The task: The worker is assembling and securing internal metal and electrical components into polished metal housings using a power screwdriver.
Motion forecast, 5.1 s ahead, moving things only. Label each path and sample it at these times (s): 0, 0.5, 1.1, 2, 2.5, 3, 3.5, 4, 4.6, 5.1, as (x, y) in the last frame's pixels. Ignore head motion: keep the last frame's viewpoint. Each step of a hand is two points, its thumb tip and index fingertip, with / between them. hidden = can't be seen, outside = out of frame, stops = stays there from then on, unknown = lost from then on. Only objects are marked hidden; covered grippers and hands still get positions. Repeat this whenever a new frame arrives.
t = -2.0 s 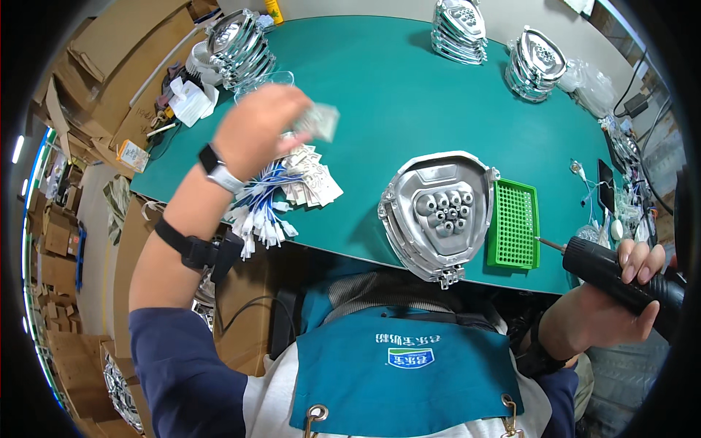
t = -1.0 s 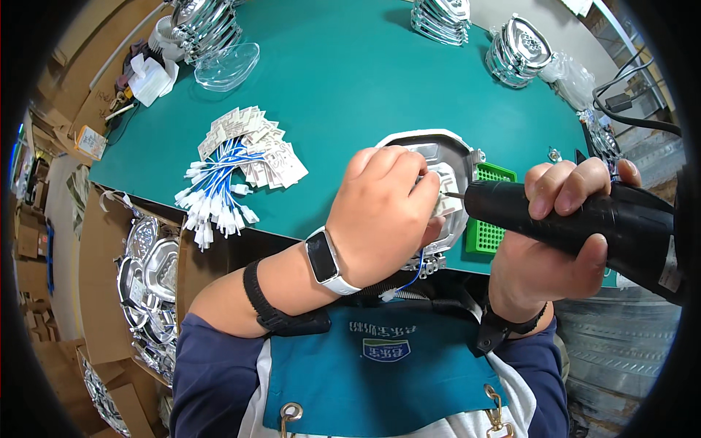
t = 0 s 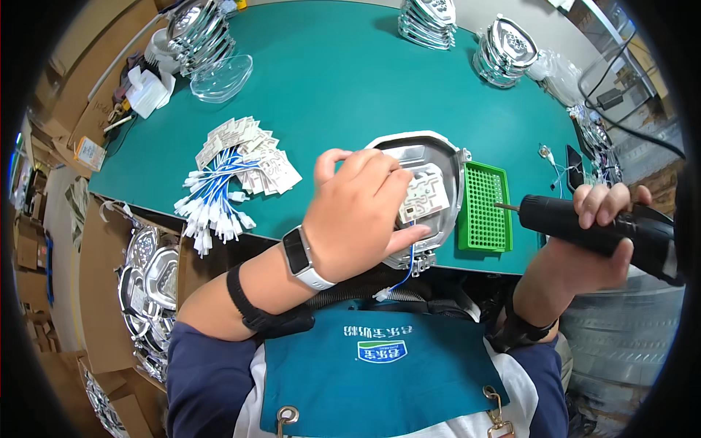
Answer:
black electric screwdriver: (597, 230) (588, 213) (575, 174) (531, 207) (541, 187) (597, 233) hidden hidden (595, 208) (576, 171)
polished metal housing: (414, 195) (414, 195) (414, 195) (414, 195) (414, 195) (421, 197) (139, 177) (119, 241) hidden hidden
white circuit board with blue wire: (423, 197) (420, 198) (420, 196) (420, 195) (422, 197) (423, 200) (138, 182) hidden hidden hidden
white circuit board with blue wire: hidden hidden hidden hidden hidden hidden hidden hidden (268, 172) (271, 151)
left hand: (416, 226)/(414, 179) (403, 224)/(406, 180) (400, 222)/(407, 178) (405, 222)/(414, 179) (410, 218)/(417, 178) (431, 207)/(421, 179) (125, 193)/(132, 178) (99, 227)/(95, 236) (258, 178)/(281, 164) (249, 159)/(271, 134)
right hand: (629, 249)/(634, 174) (589, 208)/(599, 179) (561, 163)/(573, 145) (563, 275)/(584, 135) (510, 235)/(524, 99) (630, 266)/(638, 206) unknown

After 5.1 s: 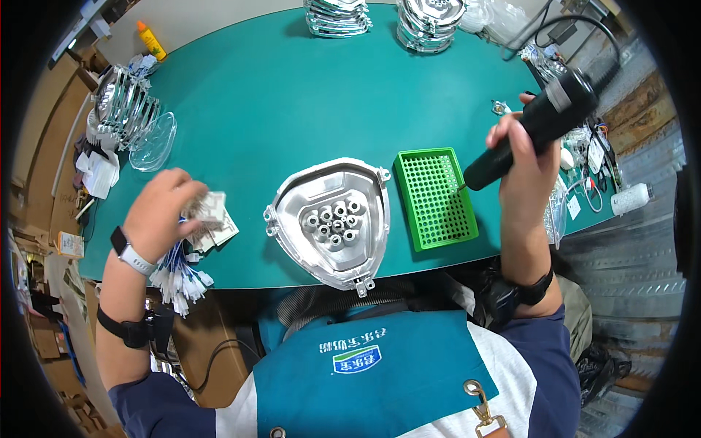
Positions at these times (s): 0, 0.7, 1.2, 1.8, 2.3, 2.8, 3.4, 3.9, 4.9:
black electric screwdriver: (531, 129) (531, 231) (420, 244) (375, 174) (554, 172) (536, 154) (537, 149) (464, 238) (378, 190)
white circuit board with blue wire: (206, 208) (333, 224) (340, 225) (342, 225) (341, 225) (343, 225) (341, 226) stops
left hand: (190, 222)/(199, 194) (329, 247)/(320, 209) (340, 248)/(331, 212) (339, 246)/(333, 214) (336, 246)/(328, 212) (335, 247)/(329, 212) (337, 249)/(323, 212) (336, 247)/(320, 215) (340, 244)/(325, 215)
right hand: (516, 129)/(524, 101) (604, 288)/(619, 139) (414, 287)/(448, 89) (341, 218)/(343, 79) (564, 162)/(566, 114) (538, 153)/(532, 106) (528, 133)/(536, 107) (548, 333)/(555, 145) (321, 254)/(346, 92)

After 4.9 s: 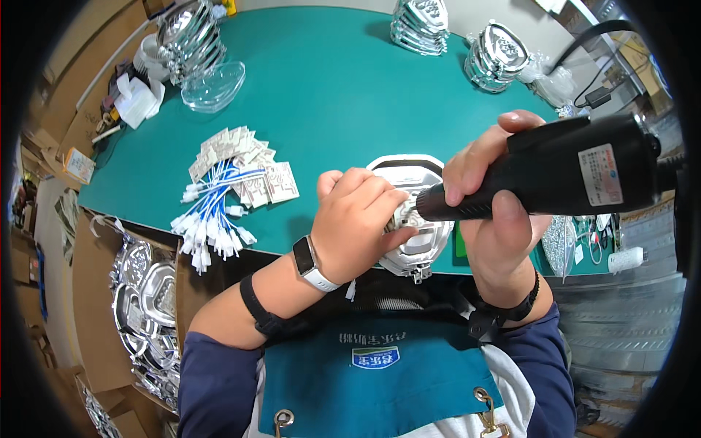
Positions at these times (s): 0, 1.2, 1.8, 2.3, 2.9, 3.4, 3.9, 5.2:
black electric screwdriver: (542, 173) (577, 189) (568, 173) (579, 209) (591, 234) (580, 225) (550, 192) (574, 194)
polished metal housing: (407, 214) (71, 263) hidden hidden hidden hidden hidden hidden
white circuit board with blue wire: hidden hidden hidden (277, 190) (257, 64) (414, 216) stops
left hand: (404, 232)/(407, 201) (69, 271)/(78, 271) (97, 222)/(87, 220) (264, 192)/(293, 173) (257, 95)/(251, 51) (414, 235)/(409, 205) (412, 234)/(407, 208) (412, 237)/(412, 205)
right hand: (515, 201)/(514, 109) (573, 201)/(567, 156) (548, 172)/(565, 162) (595, 200)/(602, 179) (614, 247)/(625, 193) (610, 247)/(612, 159) (529, 195)/(539, 130) (575, 187)/(579, 161)

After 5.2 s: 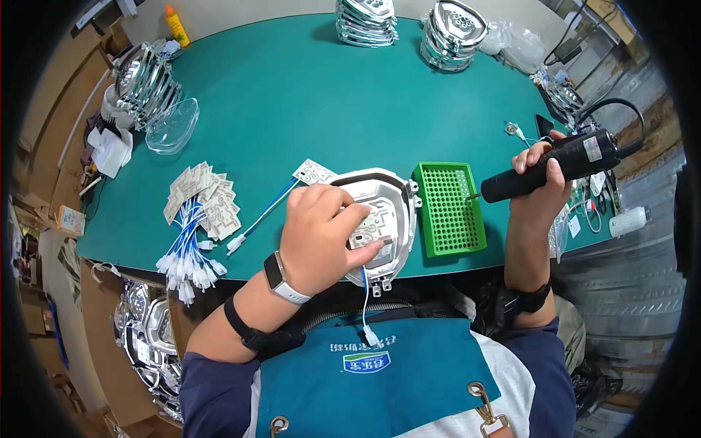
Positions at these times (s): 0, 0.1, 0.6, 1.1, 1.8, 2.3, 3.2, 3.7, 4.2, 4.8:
black electric screwdriver: (551, 168) (548, 165) (555, 166) (492, 210) (461, 191) (561, 195) (545, 146) (541, 141) (543, 146) (570, 224)
polished metal housing: (370, 226) (370, 226) (370, 226) (370, 226) (370, 226) (370, 229) (72, 270) (127, 312) hidden hidden
left hand: (373, 244)/(366, 213) (374, 245)/(367, 213) (365, 244)/(357, 214) (377, 247)/(366, 215) (373, 247)/(367, 213) (374, 243)/(366, 213) (62, 275)/(68, 266) (110, 305)/(108, 310) (273, 202)/(295, 173) (298, 181)/(303, 156)
right hand: (550, 160)/(552, 129) (547, 159)/(547, 127) (551, 153)/(556, 129) (493, 254)/(500, 125) (445, 231)/(446, 122) (572, 213)/(550, 109) (538, 154)/(525, 114) (528, 149)/(521, 109) (526, 141)/(547, 122) (613, 244)/(613, 164)

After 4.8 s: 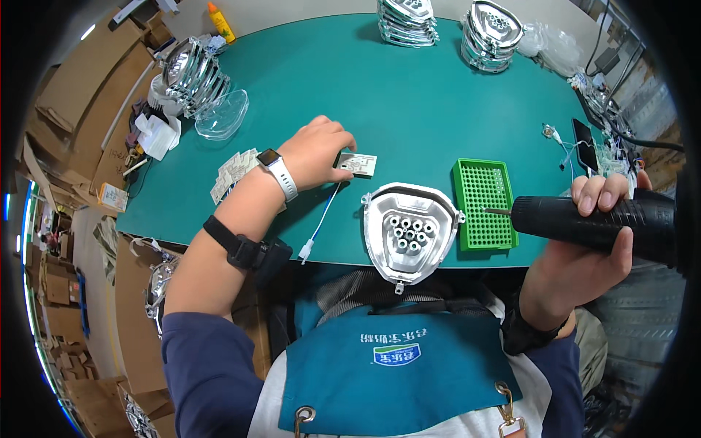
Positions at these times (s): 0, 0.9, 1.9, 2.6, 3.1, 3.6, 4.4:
black electric screwdriver: (594, 222) (541, 230) (519, 209) (513, 216) (513, 214) (523, 196) (528, 205)
white circuit board with blue wire: (357, 165) (408, 238) (413, 235) stops
left hand: (344, 171)/(350, 148) (391, 251)/(407, 223) (411, 234)/(423, 218) (409, 228)/(422, 217) (409, 228)/(422, 215) (412, 223)/(426, 208) (409, 226)/(421, 213)
right hand: (633, 243)/(636, 165) (534, 255)/(541, 150) (540, 218)/(530, 128) (554, 238)/(546, 136) (559, 238)/(550, 136) (555, 178)/(540, 136) (580, 199)/(560, 137)

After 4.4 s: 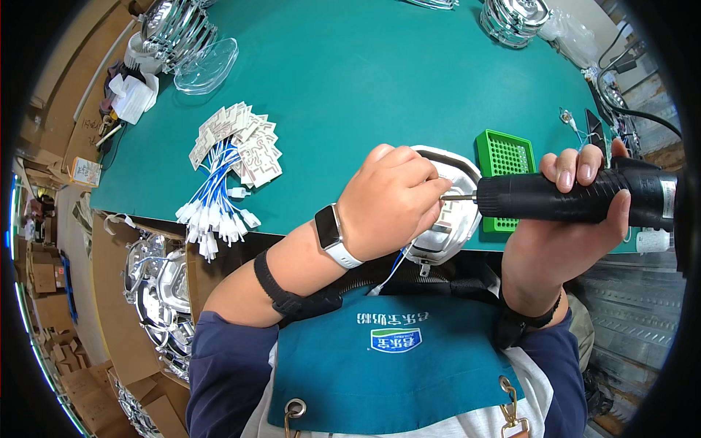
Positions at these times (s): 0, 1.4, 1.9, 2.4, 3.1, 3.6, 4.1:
black electric screwdriver: (578, 196) (572, 201) (562, 163) (626, 173) (609, 155) (607, 147) (627, 197)
left hand: (431, 200)/(448, 186) (434, 229)/(442, 193) (432, 230)/(446, 194) (437, 229)/(438, 196) (434, 231)/(437, 195) (434, 230)/(437, 191) (418, 226)/(419, 192)
right hand: (633, 203)/(615, 133) (584, 215)/(580, 122) (522, 180)/(517, 97) (643, 167)/(640, 129) (609, 147)/(609, 118) (601, 129)/(607, 127) (661, 202)/(656, 155)

